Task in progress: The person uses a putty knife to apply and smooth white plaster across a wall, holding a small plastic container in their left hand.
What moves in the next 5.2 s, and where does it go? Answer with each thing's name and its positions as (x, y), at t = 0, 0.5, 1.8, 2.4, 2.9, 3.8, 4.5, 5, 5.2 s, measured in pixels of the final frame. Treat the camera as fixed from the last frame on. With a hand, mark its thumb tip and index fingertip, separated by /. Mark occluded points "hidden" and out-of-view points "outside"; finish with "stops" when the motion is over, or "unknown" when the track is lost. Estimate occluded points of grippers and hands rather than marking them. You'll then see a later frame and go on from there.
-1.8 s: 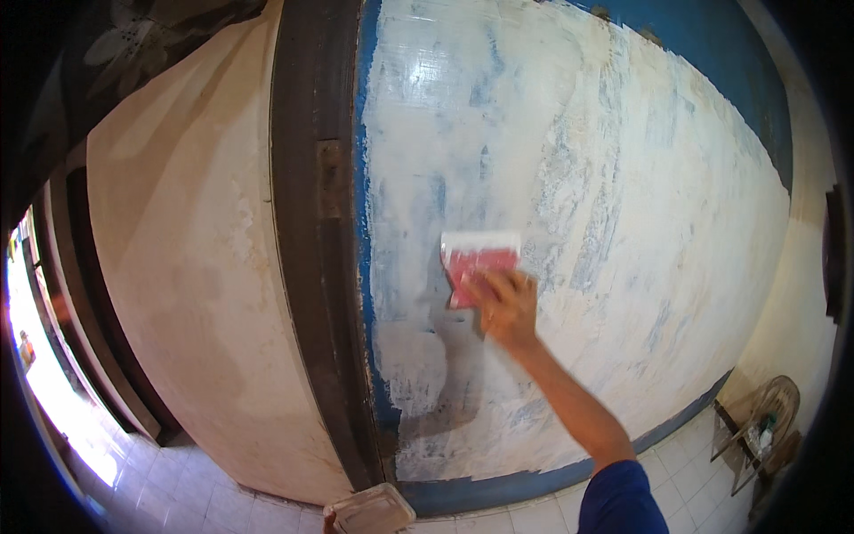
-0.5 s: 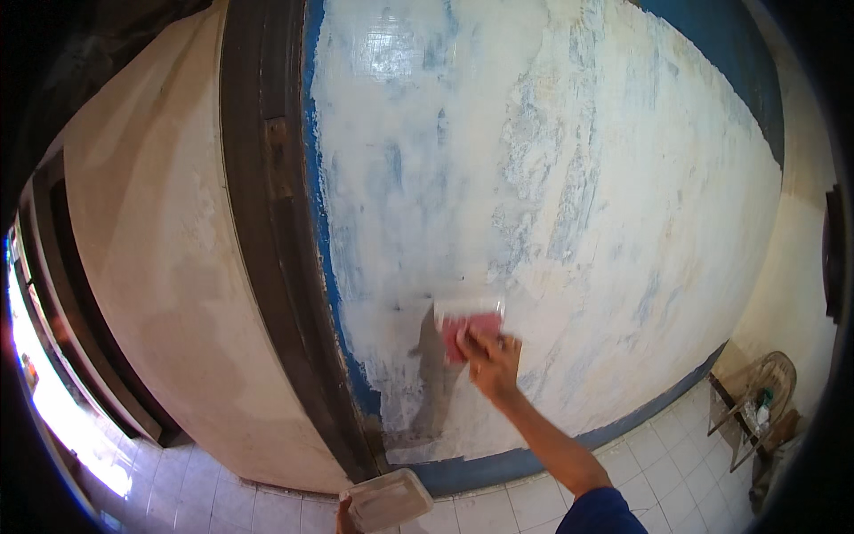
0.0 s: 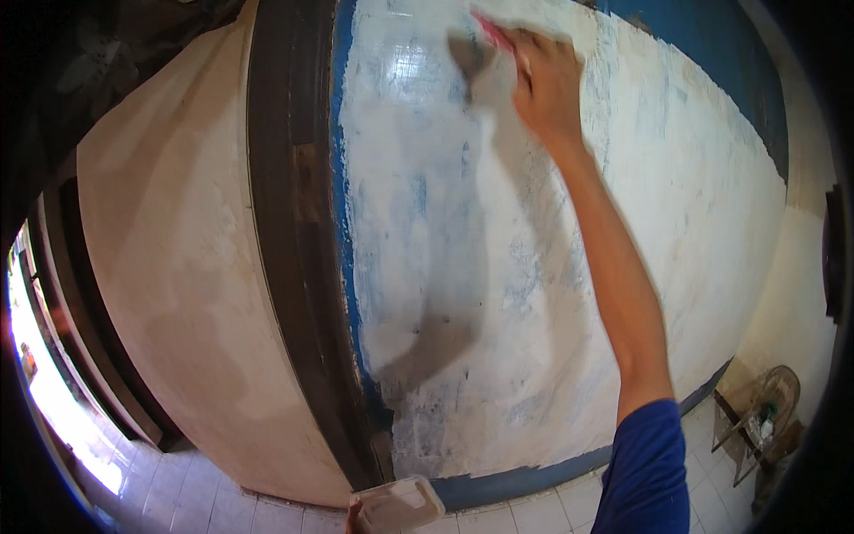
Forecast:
red putty knife: (495, 33) (472, 139) (441, 372) (433, 481) (434, 515) (460, 507) (464, 498) (466, 493) (471, 502)
small translucent plastic container: hidden hidden (386, 502) (429, 504) (450, 502) (465, 499) (477, 493) stops
right hand: (520, 74)/(502, 43) (488, 173)/(468, 141) (455, 395)/(437, 381) (451, 486)/(454, 480) (442, 515)/(447, 510) (470, 507)/(473, 503) (479, 499)/(472, 496) (482, 492)/(475, 490) (482, 500)/(477, 497)

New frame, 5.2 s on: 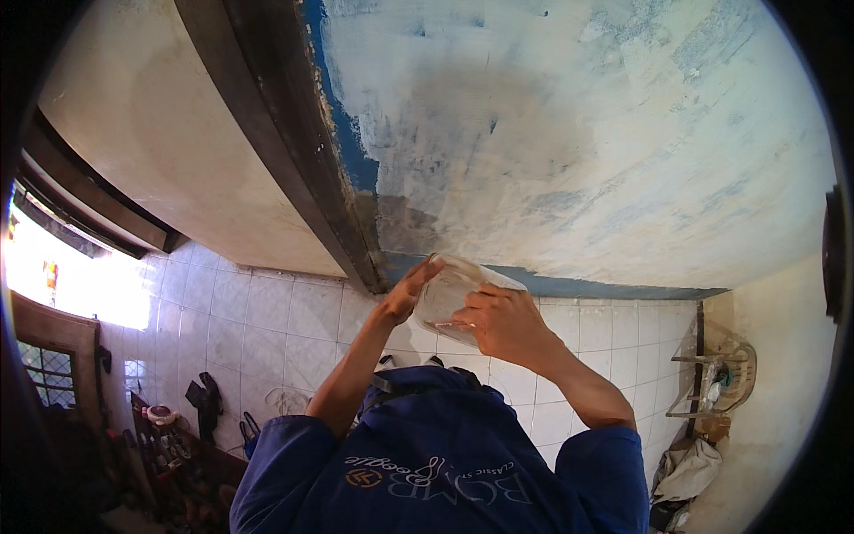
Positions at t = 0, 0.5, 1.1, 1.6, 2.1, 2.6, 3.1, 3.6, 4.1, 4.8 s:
red putty knife: (454, 323) (473, 286) (471, 283) (460, 297) (441, 307) (440, 303) (437, 309) (449, 311) (461, 310) (529, 238)
small translucent plastic container: (464, 298) (463, 310) (458, 301) (454, 299) (448, 306) (445, 303) (445, 310) (452, 316) (456, 320) (381, 323)
left hand: (432, 262)/(447, 266) (434, 266)/(451, 272) (429, 264)/(443, 261) (419, 265)/(434, 261) (420, 268)/(438, 271) (412, 270)/(431, 273) (414, 272)/(431, 277) (421, 278)/(435, 284) (426, 281)/(440, 286) (336, 304)/(359, 301)
right hand: (468, 324)/(463, 319) (485, 299)/(487, 294) (487, 294)/(490, 288) (471, 307)/(472, 304) (450, 317)/(456, 304) (447, 316)/(454, 303) (443, 320)/(449, 305) (453, 321)/(463, 312) (461, 316)/(466, 305) (542, 242)/(534, 234)

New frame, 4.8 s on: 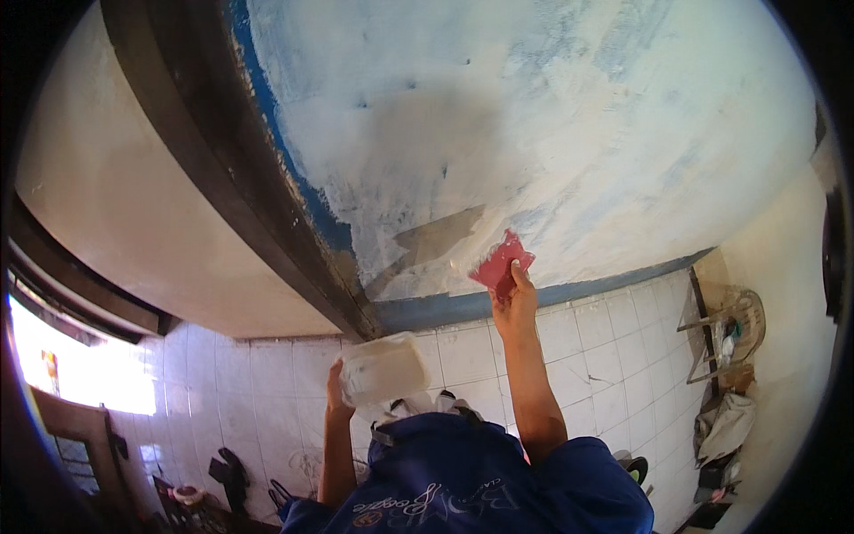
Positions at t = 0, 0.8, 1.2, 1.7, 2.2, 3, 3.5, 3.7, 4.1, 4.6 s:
red putty knife: (500, 262) (395, 220) (524, 211) (408, 212) (434, 207) (426, 217) (508, 209) (454, 218) (518, 211) (518, 201)
small translucent plastic container: (383, 370) (336, 377) (337, 378) (332, 381) (329, 385) (330, 380) (330, 382) (331, 380) (338, 377) (343, 377)
left hand: (337, 361)/(358, 354) (290, 372)/(312, 363) (291, 374)/(314, 363) unknown
right hand: (513, 262)/(504, 256) (380, 251)/(392, 232) (517, 231)/(517, 224) (396, 237)/(407, 216) (435, 233)/(420, 219) (415, 243)/(424, 222) (486, 223)/(506, 210) (448, 238)/(462, 220) (501, 228)/(515, 213) (515, 231)/(510, 215)

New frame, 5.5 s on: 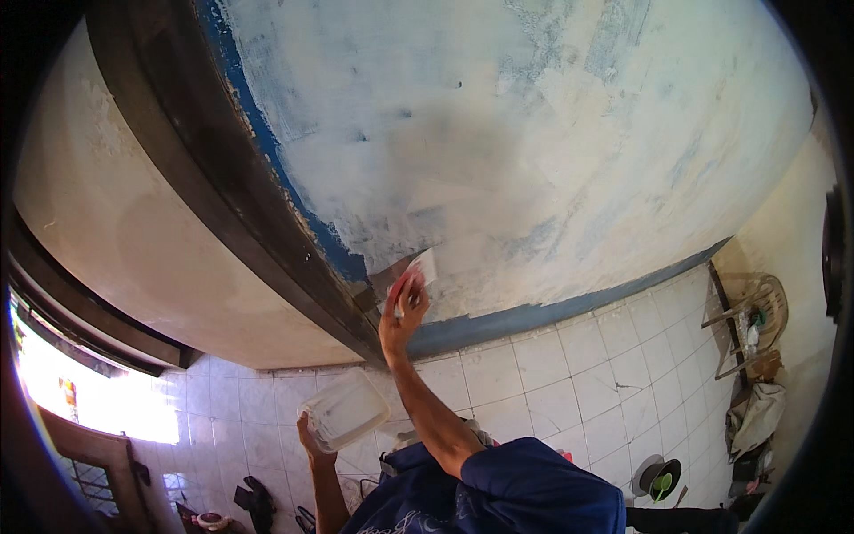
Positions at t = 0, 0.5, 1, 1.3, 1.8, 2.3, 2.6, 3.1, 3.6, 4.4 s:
red putty knife: (414, 278) (512, 292) (527, 242) (548, 252) (455, 280) (447, 269) (418, 283) (452, 200) (434, 294) (420, 260)
small translucent plastic container: (346, 410) (354, 387) (353, 392) (351, 390) (342, 394) (341, 398) (337, 401) (344, 400) (337, 404) (328, 409)
left hand: (301, 414)/(320, 398) (307, 390)/(327, 376) (307, 395)/(326, 380) (305, 392)/(325, 378) (297, 397)/(317, 383) (297, 402)/(315, 389) (292, 406)/(310, 392) (299, 404)/(319, 388) (292, 408)/(311, 393) (287, 418)/(303, 403)
right hand: (401, 293)/(414, 277) (513, 307)/(517, 301) (525, 256)/(532, 237) (541, 270)/(544, 264) (448, 293)/(459, 274) (434, 297)/(435, 278) (417, 308)/(408, 288) (461, 242)/(439, 217) (440, 316)/(432, 297) (416, 293)/(410, 271)

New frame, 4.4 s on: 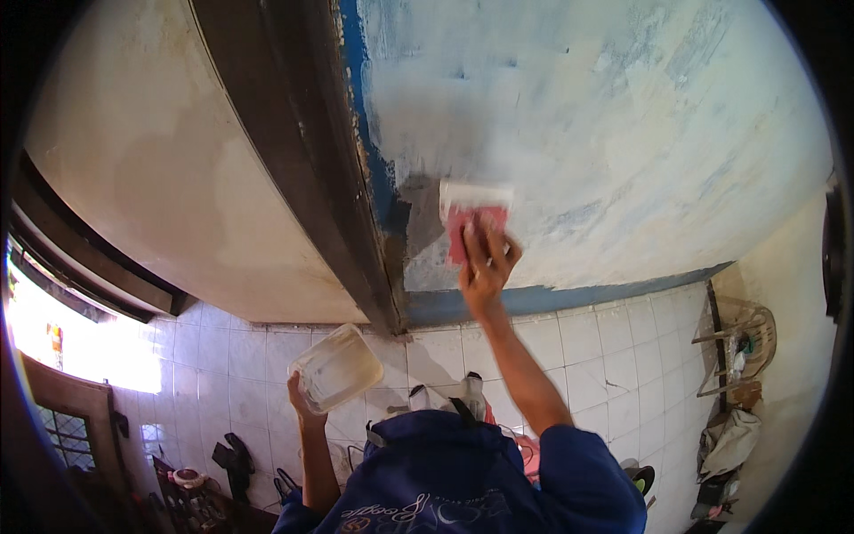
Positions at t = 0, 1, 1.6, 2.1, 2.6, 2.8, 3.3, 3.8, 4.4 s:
red putty knife: (476, 218) (460, 249) (484, 231) (506, 279) (446, 267) (440, 265) (453, 270) (480, 295) (491, 229)
small translucent plastic container: (338, 368) (332, 367) (343, 369) (343, 368) (337, 371) (335, 371) (317, 382) (343, 368) (351, 365)
left hand: (292, 375)/(310, 359) (288, 371)/(307, 355) (296, 371)/(315, 356) (298, 371)/(316, 355) (292, 372)/(310, 357) (292, 374)/(308, 359) (273, 386)/(289, 368) (297, 371)/(315, 356) (306, 368)/(326, 353)
right hand: (466, 251)/(464, 227) (445, 260)/(463, 247) (484, 255)/(475, 238) (491, 288)/(502, 277) (437, 282)/(449, 267) (435, 287)/(441, 270) (458, 294)/(449, 277) (487, 294)/(490, 292) (507, 215)/(503, 226)

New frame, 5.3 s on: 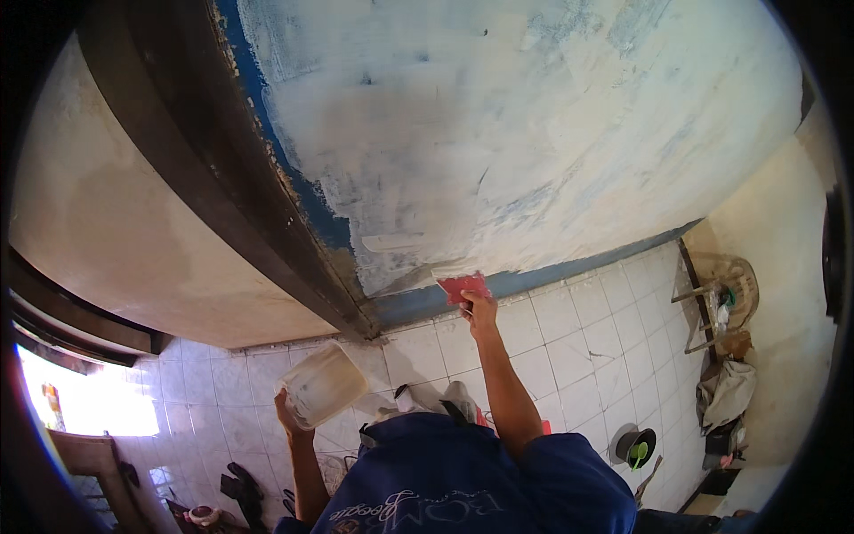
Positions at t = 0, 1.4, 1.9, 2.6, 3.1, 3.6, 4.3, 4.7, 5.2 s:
red putty knife: (462, 286) (510, 194) (429, 273) (444, 197) (456, 281) (445, 272) (471, 184) (503, 137) (467, 258)
small translucent plastic container: (323, 386) (344, 381) (334, 386) (337, 382) (333, 385) (324, 380) (342, 365) (345, 362) (330, 375)
left hand: (279, 390)/(296, 374) (300, 394)/(316, 376) (291, 395)/(306, 378) (293, 394)/(310, 375) (289, 397)/(304, 378) (281, 390)/(298, 371) (297, 373)/(315, 357) (301, 368)/(319, 353) (287, 382)/(303, 364)
right hand: (466, 290)/(467, 292) (534, 215)/(521, 211) (442, 270)/(434, 273) (476, 190)/(463, 196) (470, 279)/(463, 288) (457, 262)/(454, 269) (494, 170)/(482, 179) (537, 135)/(524, 138) (479, 258)/(475, 262)

